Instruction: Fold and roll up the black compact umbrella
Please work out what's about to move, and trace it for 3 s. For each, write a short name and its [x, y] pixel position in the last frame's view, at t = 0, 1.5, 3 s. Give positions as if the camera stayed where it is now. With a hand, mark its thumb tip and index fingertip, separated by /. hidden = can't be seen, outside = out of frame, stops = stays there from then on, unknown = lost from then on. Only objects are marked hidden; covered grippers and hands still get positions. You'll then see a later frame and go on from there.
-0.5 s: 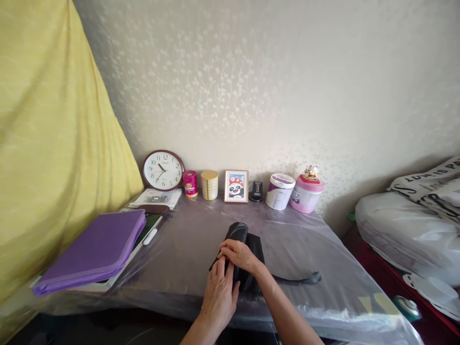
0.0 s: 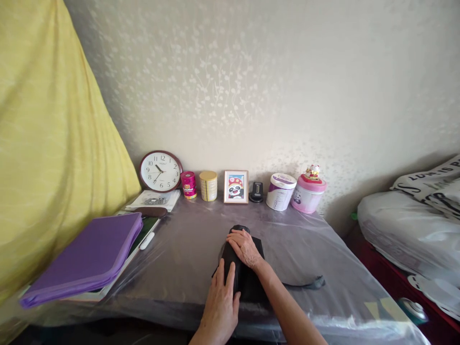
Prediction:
left hand: [232, 292]/[233, 264] [227, 304]/[228, 262] [222, 307]/[223, 265]
right hand: [231, 240]/[225, 241] [241, 243]/[242, 236] [231, 236]/[224, 236]

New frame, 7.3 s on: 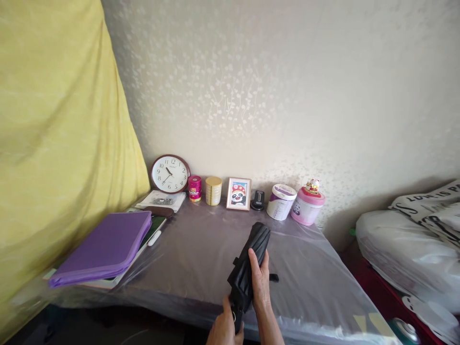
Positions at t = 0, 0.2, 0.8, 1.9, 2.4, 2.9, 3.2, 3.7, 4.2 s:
black compact umbrella: [249, 265] [250, 267] [247, 266] [249, 273] [249, 272] [247, 273] [248, 271] [247, 267] [239, 264]
left hand: [242, 328]/[231, 297] [246, 330]/[237, 297] [242, 330]/[226, 287] [253, 323]/[248, 287] [242, 330]/[232, 279] [254, 315]/[247, 290] [240, 321]/[231, 276] [243, 300]/[231, 269] [226, 296]/[233, 265]
right hand: [253, 251]/[260, 245] [255, 251]/[257, 247] [248, 253]/[255, 246] [255, 252]/[248, 254] [248, 255]/[252, 253] unknown

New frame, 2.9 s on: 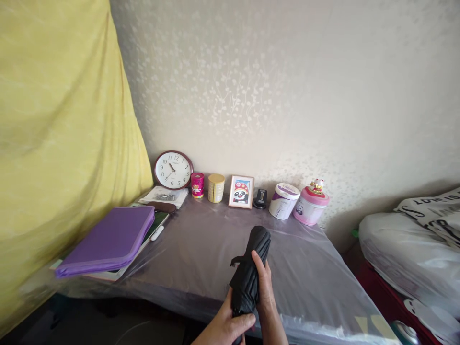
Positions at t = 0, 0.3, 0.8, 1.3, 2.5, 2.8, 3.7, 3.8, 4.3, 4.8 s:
black compact umbrella: [249, 271] [250, 269] [249, 265] [241, 262] [238, 263] [237, 265] [239, 262] [239, 263] [235, 265] [228, 257]
left hand: [255, 313]/[248, 287] [242, 318]/[233, 273] [245, 298]/[232, 266] [228, 293]/[235, 262] [225, 298]/[229, 267] [216, 304]/[222, 267] [209, 303]/[226, 270] [210, 303]/[226, 270] [211, 298]/[220, 266] [198, 278]/[202, 253]

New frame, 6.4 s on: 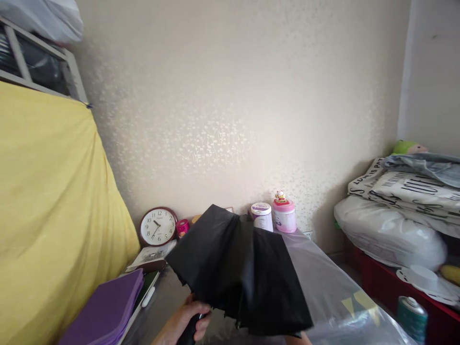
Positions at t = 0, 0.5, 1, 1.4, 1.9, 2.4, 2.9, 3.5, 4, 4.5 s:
black compact umbrella: [237, 270] [230, 280] [238, 281] [237, 284] [244, 286] [247, 291] [246, 294] [248, 298] [247, 294] [250, 300]
left hand: [209, 306]/[202, 308] [223, 316]/[220, 312] [225, 319]/[226, 290] [224, 325]/[222, 297] [224, 329]/[219, 295] [230, 336]/[224, 298] outside/[229, 303] [236, 337]/[233, 311] [243, 341]/[244, 305] outside/[243, 304]

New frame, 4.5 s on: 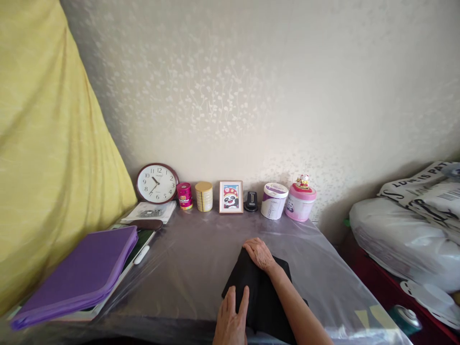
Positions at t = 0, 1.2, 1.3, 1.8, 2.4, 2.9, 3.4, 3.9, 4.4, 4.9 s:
black compact umbrella: [251, 284] [252, 275] stops
left hand: [234, 331]/[244, 288] [235, 315]/[240, 278] [236, 313]/[240, 278] [238, 311]/[239, 288] [241, 306]/[244, 291] [245, 303]/[247, 277] [242, 308]/[245, 277] [245, 304]/[244, 276] [236, 319]/[242, 276] [234, 319]/[241, 277]
right hand: [246, 245]/[242, 250] [269, 262]/[268, 255] [263, 258]/[262, 250] [242, 255]/[243, 246] [237, 258]/[232, 261] [241, 267]/[233, 267] [244, 246]/[238, 248] [280, 249]/[277, 247] [285, 265]/[282, 268] [273, 257]/[270, 259]

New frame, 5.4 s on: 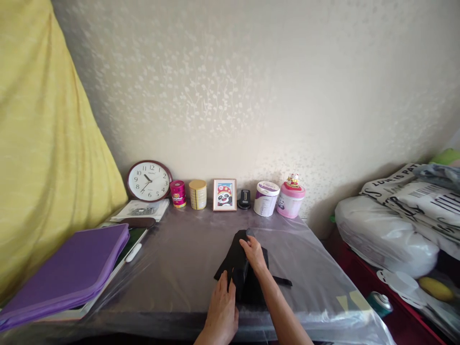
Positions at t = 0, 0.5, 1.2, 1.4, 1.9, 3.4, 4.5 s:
left hand: [228, 311]/[233, 277] [226, 307]/[228, 276] [231, 285]/[233, 285] [238, 288]/[238, 266] [232, 293]/[233, 267] [226, 297]/[230, 264] [228, 302]/[231, 276]
right hand: [241, 240]/[243, 237] [235, 243]/[235, 239] [233, 250]/[228, 251] [232, 251]/[227, 251] [237, 250]/[231, 247] [269, 254]/[267, 263] [239, 236]/[239, 235]

